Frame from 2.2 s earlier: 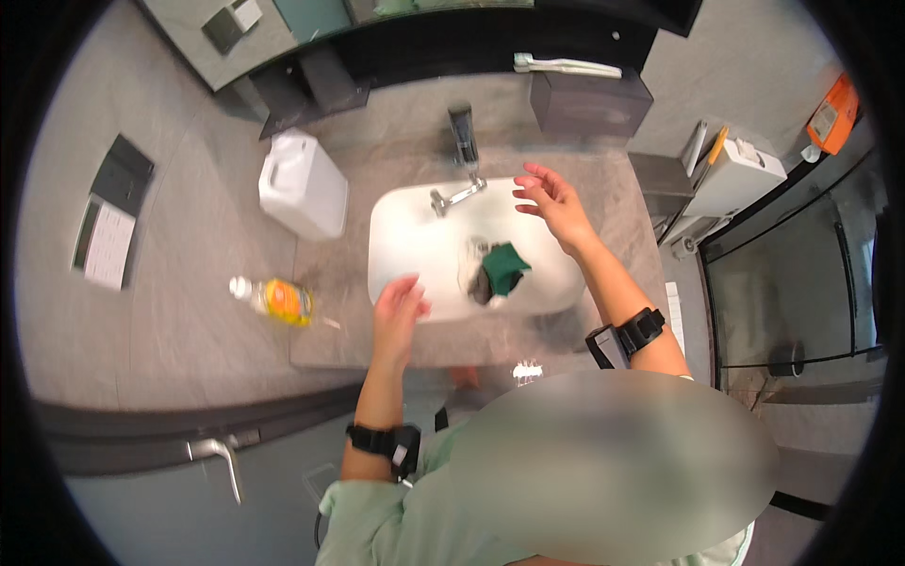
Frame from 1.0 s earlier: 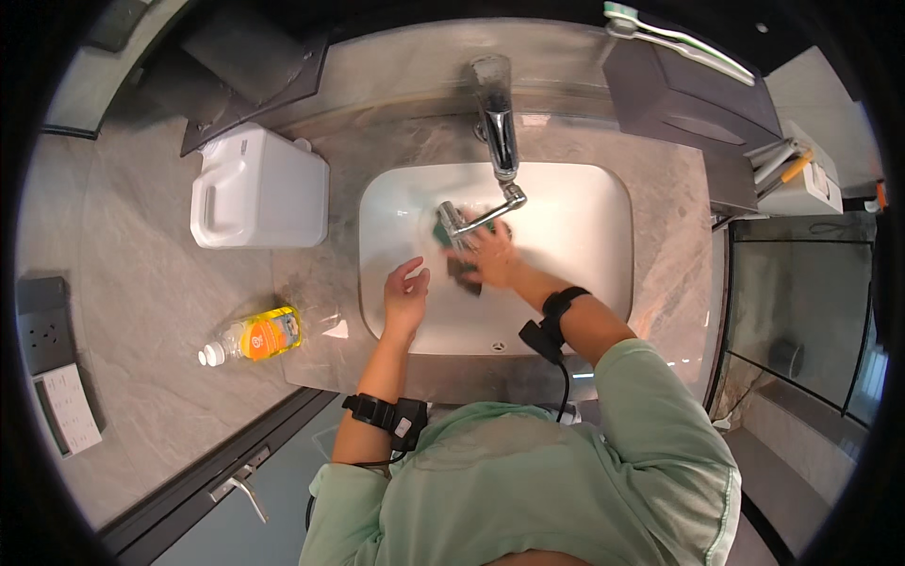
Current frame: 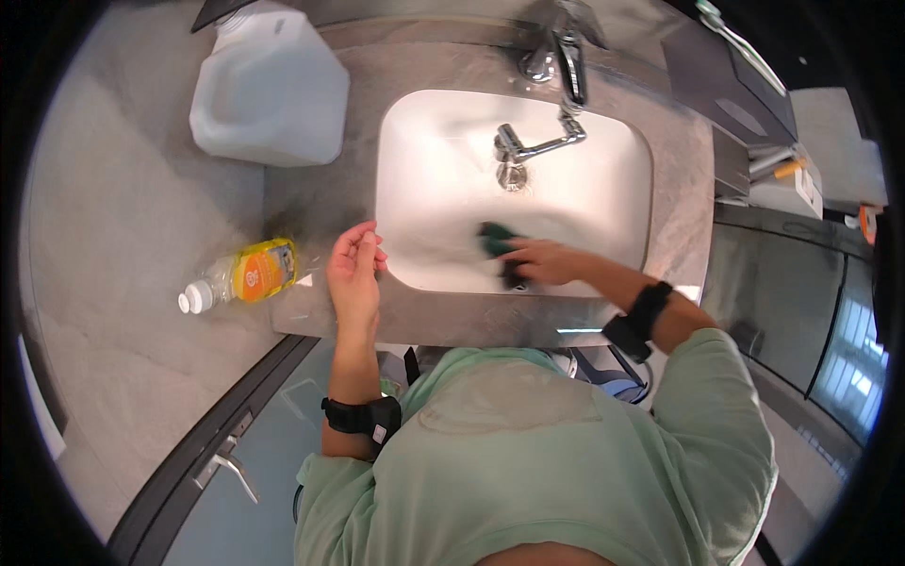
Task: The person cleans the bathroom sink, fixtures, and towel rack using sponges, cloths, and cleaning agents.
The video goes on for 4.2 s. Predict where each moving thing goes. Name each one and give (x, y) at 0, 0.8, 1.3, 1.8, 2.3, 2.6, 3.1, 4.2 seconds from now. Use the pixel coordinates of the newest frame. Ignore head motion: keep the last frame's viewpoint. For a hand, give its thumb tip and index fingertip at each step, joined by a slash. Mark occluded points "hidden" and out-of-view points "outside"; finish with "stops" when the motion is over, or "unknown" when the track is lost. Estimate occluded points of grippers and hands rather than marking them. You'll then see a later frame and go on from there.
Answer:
green scouring pad: (496, 239) (602, 243) (481, 225) (502, 131) (476, 157) (478, 158) (482, 159) (479, 151)
dark gray cloth: (513, 273) (606, 282) (494, 256) (499, 233) (504, 206) (507, 188) (496, 174) (484, 169)
white cloth: hidden hidden hidden (509, 184) (487, 187) (513, 200) (498, 198) (498, 198)
left hand: (370, 235)/(373, 225) (390, 218)/(395, 211) (461, 210)/(462, 203) (495, 141)/(499, 136) (466, 143)/(493, 151) (496, 159)/(513, 169) (475, 160)/(492, 165) (472, 164)/(483, 165)
right hand: (522, 275)/(501, 263) (607, 276)/(597, 269) (501, 255)/(486, 236) (530, 146)/(504, 138) (497, 165)/(492, 165) (502, 150)/(499, 158) (505, 157)/(502, 150) (498, 154)/(476, 149)

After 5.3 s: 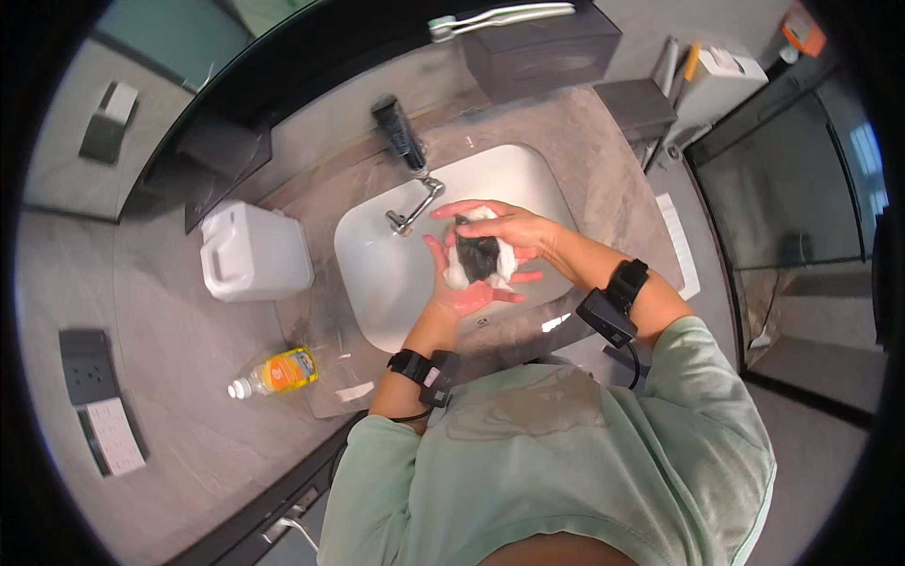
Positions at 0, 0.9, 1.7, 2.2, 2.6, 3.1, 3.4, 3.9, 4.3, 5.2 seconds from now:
green scouring pad: hidden hidden (517, 237) (573, 271) (604, 275) (644, 244) (690, 183) (622, 210) (463, 237) (427, 241)
dark gray cloth: (477, 253) hidden (533, 210) (575, 239) (625, 242) (655, 216) (671, 185) (657, 206) (602, 190) (438, 164)
white cloth: (481, 260) hidden (501, 215) (539, 246) (590, 239) (613, 218) (562, 241) hidden hidden hidden
left hand: (438, 239)/(510, 232) (496, 227)/(482, 223) (461, 227)/(471, 221) (533, 246)/(534, 232) (597, 261)/(594, 239) (623, 242)/(615, 216) (592, 243)/(559, 213) (598, 205)/(594, 206) (406, 273)/(421, 266) (417, 235)/(417, 230)
right hand: (462, 223)/(444, 229) (488, 174)/(477, 198) (538, 211)/(519, 188) (598, 237)/(584, 212) (630, 257)/(630, 218) (664, 217)/(653, 209) (677, 178)/(660, 175) (662, 165)/(639, 181) (635, 161)/(601, 168) (445, 122)/(428, 127)

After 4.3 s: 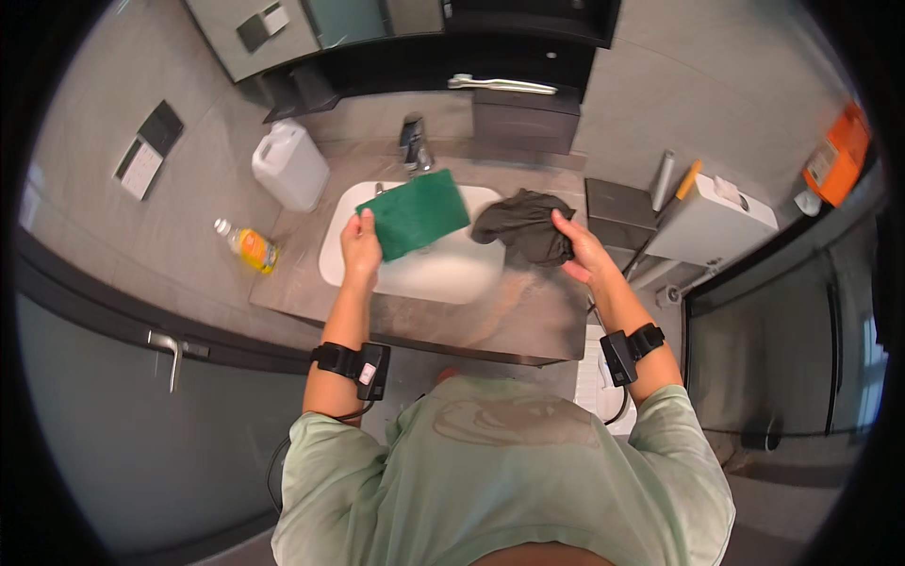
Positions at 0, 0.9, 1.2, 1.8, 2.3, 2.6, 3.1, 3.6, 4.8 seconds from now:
green scouring pad: (414, 214) (407, 233) (410, 227) (410, 239) (412, 249) (415, 259) (388, 239) (429, 240) (458, 239)
dark gray cloth: (526, 226) (430, 168) (459, 231) (418, 228) hidden hidden hidden (436, 215) (449, 223)
left hand: (365, 211)/(379, 217) (402, 224)/(405, 222) (401, 214)/(406, 214) (399, 223)/(418, 226) (402, 227)/(412, 233) (403, 221)/(414, 226) (406, 145)/(414, 128) (392, 224)/(397, 237) (452, 266)/(456, 251)
right hand: (558, 210)/(536, 214) (447, 143)/(437, 142) (465, 214)/(463, 212) (393, 229)/(401, 229) (394, 239)/(395, 233) (407, 230)/(409, 235) (391, 219)/(392, 221) (426, 214)/(419, 218) (471, 204)/(461, 217)

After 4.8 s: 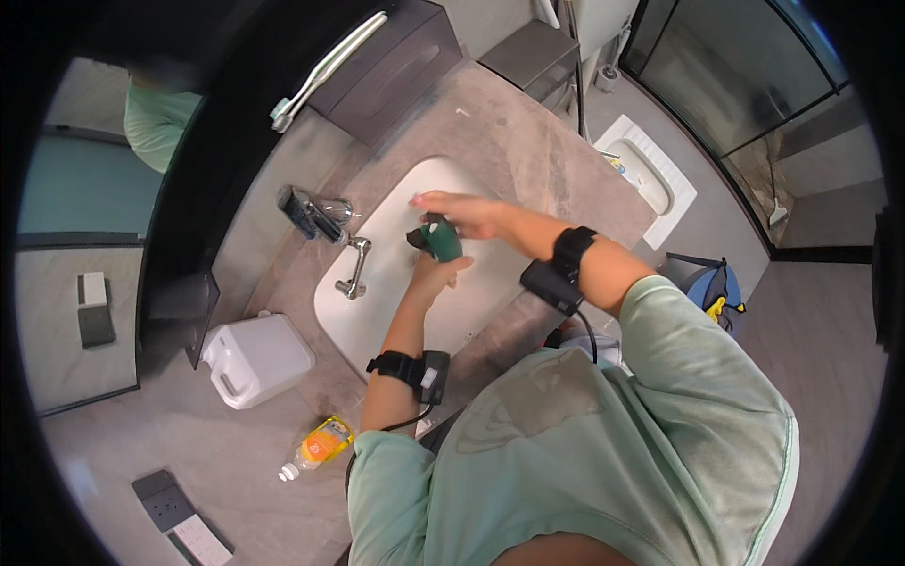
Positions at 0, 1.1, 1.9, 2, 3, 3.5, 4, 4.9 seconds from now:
green scouring pad: (443, 239) (425, 250) (468, 106) (476, 118) (451, 180) (496, 242) (469, 319) (496, 143)
dark gray cloth: (420, 236) (570, 126) (494, 44) (474, 36) (515, 133) (528, 165) (473, 114) (596, 252)
left hand: (466, 263)/(448, 245) (414, 226)/(424, 207) (458, 124)/(433, 111) (461, 127)/(436, 114) (443, 160)/(435, 155) (496, 248)/(496, 231) (475, 316)/(464, 308) (487, 142)/(450, 141)
right hand: (419, 202)/(423, 220) (583, 84)/(575, 88) (585, 47)/(564, 37) (586, 51)/(565, 41) (536, 80)/(530, 78) (600, 166)/(576, 158) (463, 137)/(455, 101) (619, 279)/(589, 267)

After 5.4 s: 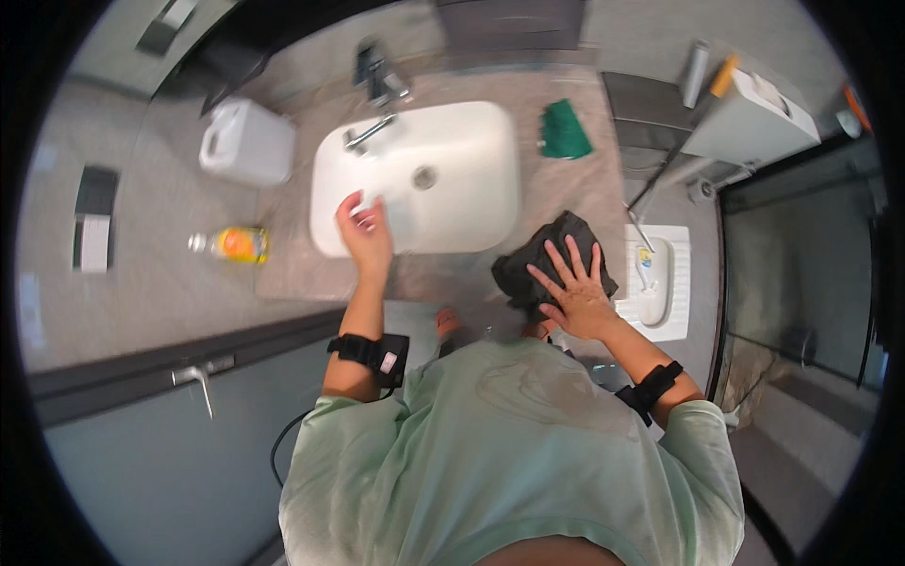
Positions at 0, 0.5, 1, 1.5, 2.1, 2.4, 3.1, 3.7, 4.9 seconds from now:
dark gray cloth: (552, 263) (323, 267) (280, 220) (306, 289) (536, 274) (588, 218) (570, 216) (590, 225) (590, 225)
yellow dish soap bottle: (238, 245) (238, 245) (225, 308) (228, 328) (243, 233) stops
left hand: (380, 204)/(360, 198) (267, 285)/(245, 289) (242, 300)/(226, 304) (247, 327)/(226, 324) (253, 225)/(231, 236) (258, 264)/(238, 278) (297, 267)/(282, 267) (524, 172)/(521, 149) (702, 123)/(655, 76)
right hand: (542, 307)/(530, 268) (337, 296)/(315, 269) (281, 238)/(274, 211) (325, 311)/(296, 298) (540, 306)/(552, 265) (600, 232)/(622, 202) (580, 221)/(589, 195) (572, 471)/(592, 477) (652, 436)/(649, 433)

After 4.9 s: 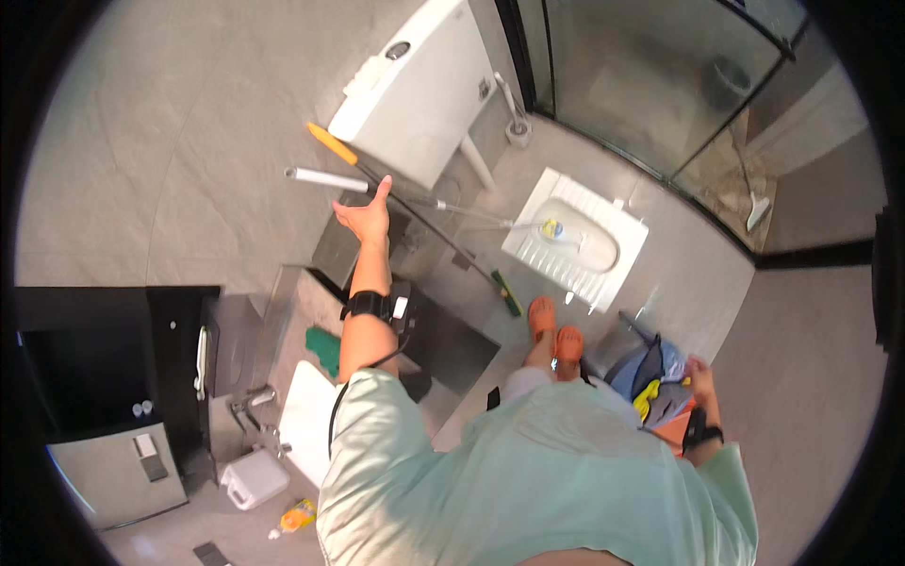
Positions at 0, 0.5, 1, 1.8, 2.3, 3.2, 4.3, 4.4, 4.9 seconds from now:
pair of long-handled brushes: (407, 207) (413, 209) (549, 166) (602, 88) (538, 31) hidden hidden hidden hidden
orange tissue pack: outside outside outside outside outside hidden hidden outside (173, 374)
left hand: (380, 187)/(327, 211) (368, 180)/(357, 180) (559, 102)/(556, 115) (427, 221)/(425, 223) (436, 254)/(428, 257) (400, 298)/(395, 300) unknown
right hand: (686, 361)/(684, 358) (701, 374)/(702, 368) (602, 187)/(573, 215) (614, 93)/(606, 89) (549, 40)/(543, 45) outside outside outside (311, 263)/(304, 295)

